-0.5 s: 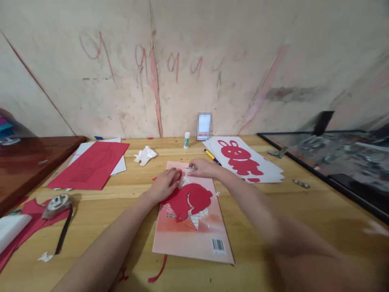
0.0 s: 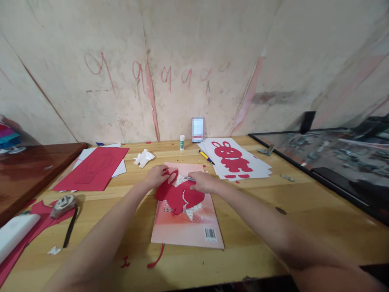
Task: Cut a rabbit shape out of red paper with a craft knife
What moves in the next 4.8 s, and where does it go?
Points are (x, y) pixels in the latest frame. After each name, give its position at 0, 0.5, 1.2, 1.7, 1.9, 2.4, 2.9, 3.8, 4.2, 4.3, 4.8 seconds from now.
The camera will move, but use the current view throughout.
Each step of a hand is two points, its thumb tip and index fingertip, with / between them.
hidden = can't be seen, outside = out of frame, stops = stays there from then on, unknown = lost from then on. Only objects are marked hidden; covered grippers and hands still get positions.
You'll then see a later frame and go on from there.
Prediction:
red paper rabbit cutout: (181, 195) (190, 203) (197, 193) (194, 199) (193, 205) (189, 178) stops
silver craft knife: (192, 178) (199, 177) (187, 170) (182, 186) (195, 197) (194, 205) stops
left hand: (171, 173)/(170, 168) (172, 171)/(172, 172) (176, 183)/(173, 183) (166, 194)/(173, 190) (165, 196)/(173, 191) stops
right hand: (192, 189)/(189, 182) (201, 183)/(199, 185) (190, 172)/(186, 171) (182, 186)/(184, 190) (179, 188)/(182, 193) (175, 189)/(180, 196) stops

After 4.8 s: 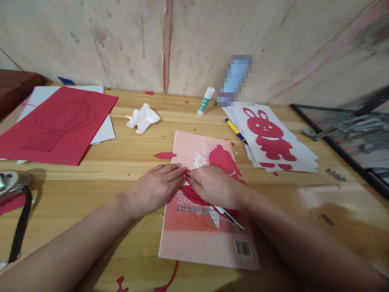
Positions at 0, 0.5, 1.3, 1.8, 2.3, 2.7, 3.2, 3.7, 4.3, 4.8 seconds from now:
red paper rabbit cutout: (220, 162) (221, 163) (219, 203) (220, 206) (225, 201) (226, 188) (225, 185) (222, 183) (225, 189) (230, 192)
silver craft knife: (219, 208) (224, 208) (208, 187) (204, 187) (206, 180) (246, 143) (235, 141) (222, 136) (219, 141) (224, 140)
left hand: (179, 187)/(187, 179) (178, 188)/(188, 179) (178, 187)/(188, 179) (178, 188)/(187, 180) (177, 187)/(188, 181) (177, 184)/(187, 177) (184, 194)/(186, 190) (182, 193)/(187, 189) (185, 196)/(188, 192) (198, 184)/(182, 172)
right hand: (191, 180)/(195, 187) (196, 181)/(199, 188) (193, 174)/(193, 175) (190, 174)/(190, 176) (190, 165)/(194, 169) (238, 120)/(239, 130) (235, 122)/(229, 127) (219, 150)/(213, 138) (220, 151)/(215, 149) (221, 151)/(218, 150)

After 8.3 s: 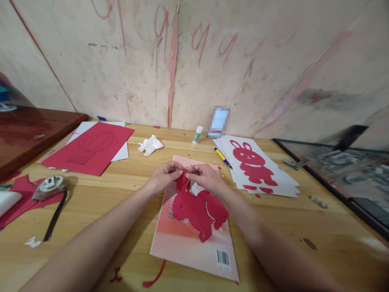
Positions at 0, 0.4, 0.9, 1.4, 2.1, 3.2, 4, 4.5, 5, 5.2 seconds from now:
silver craft knife: (195, 170) (194, 170) (195, 171) (195, 174) (194, 174) (206, 165) (199, 168) (199, 168) (197, 169) (197, 169)
right hand: (184, 176)/(186, 178) (183, 175)/(187, 179) (184, 183)/(183, 175) (184, 183)/(183, 181) (185, 183)/(185, 182) (191, 170)/(193, 163) (187, 171)/(190, 171) (188, 170)/(190, 174) stops

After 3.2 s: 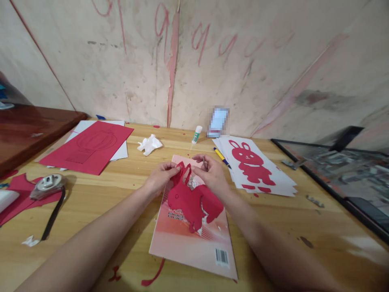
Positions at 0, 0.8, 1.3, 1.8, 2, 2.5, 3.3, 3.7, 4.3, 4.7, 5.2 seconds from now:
silver craft knife: (205, 165) (198, 167) (199, 167) (197, 168) (196, 169) (189, 166) (191, 161) (193, 157) stops
left hand: (186, 168)/(180, 173) (189, 170)/(183, 175) (190, 174)/(184, 175) (191, 177)/(185, 179) (191, 177)/(184, 179) (180, 174)/(179, 177) (174, 180)/(177, 183) (185, 195)/(184, 183) stops
right hand: (191, 169)/(192, 162) (187, 170)/(189, 170) (187, 169)/(190, 173) (186, 172)/(189, 175) (186, 171)/(189, 174) (184, 169)/(189, 173) (181, 164)/(178, 166) (183, 169)/(181, 172) (182, 169)/(180, 173) stops

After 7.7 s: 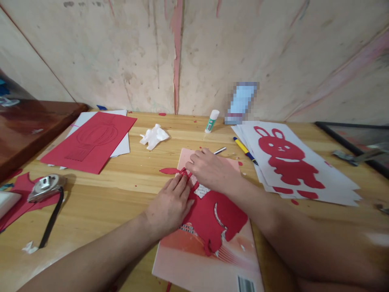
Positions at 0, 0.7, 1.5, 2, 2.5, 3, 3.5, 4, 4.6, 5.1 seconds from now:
silver craft knife: (210, 157) (209, 159) (204, 200) (204, 193) (205, 195) (200, 158) (217, 164) stops
left hand: (194, 200)/(194, 184) (194, 199)/(194, 183) (192, 200)/(192, 185) (192, 201)/(192, 185) (191, 201)/(192, 185) (179, 184)/(181, 176) (179, 185)/(180, 175) (181, 178)/(180, 183) (178, 178)/(177, 178) (182, 180)/(180, 185)
right hand: (193, 167)/(192, 170) (193, 170)/(193, 172) (191, 172)/(192, 176) (190, 172)/(190, 175) (190, 173)/(191, 178) (198, 160)/(200, 157) (187, 175)/(186, 175) (185, 181)/(184, 178) (182, 183)/(184, 180) (181, 177)/(185, 176)

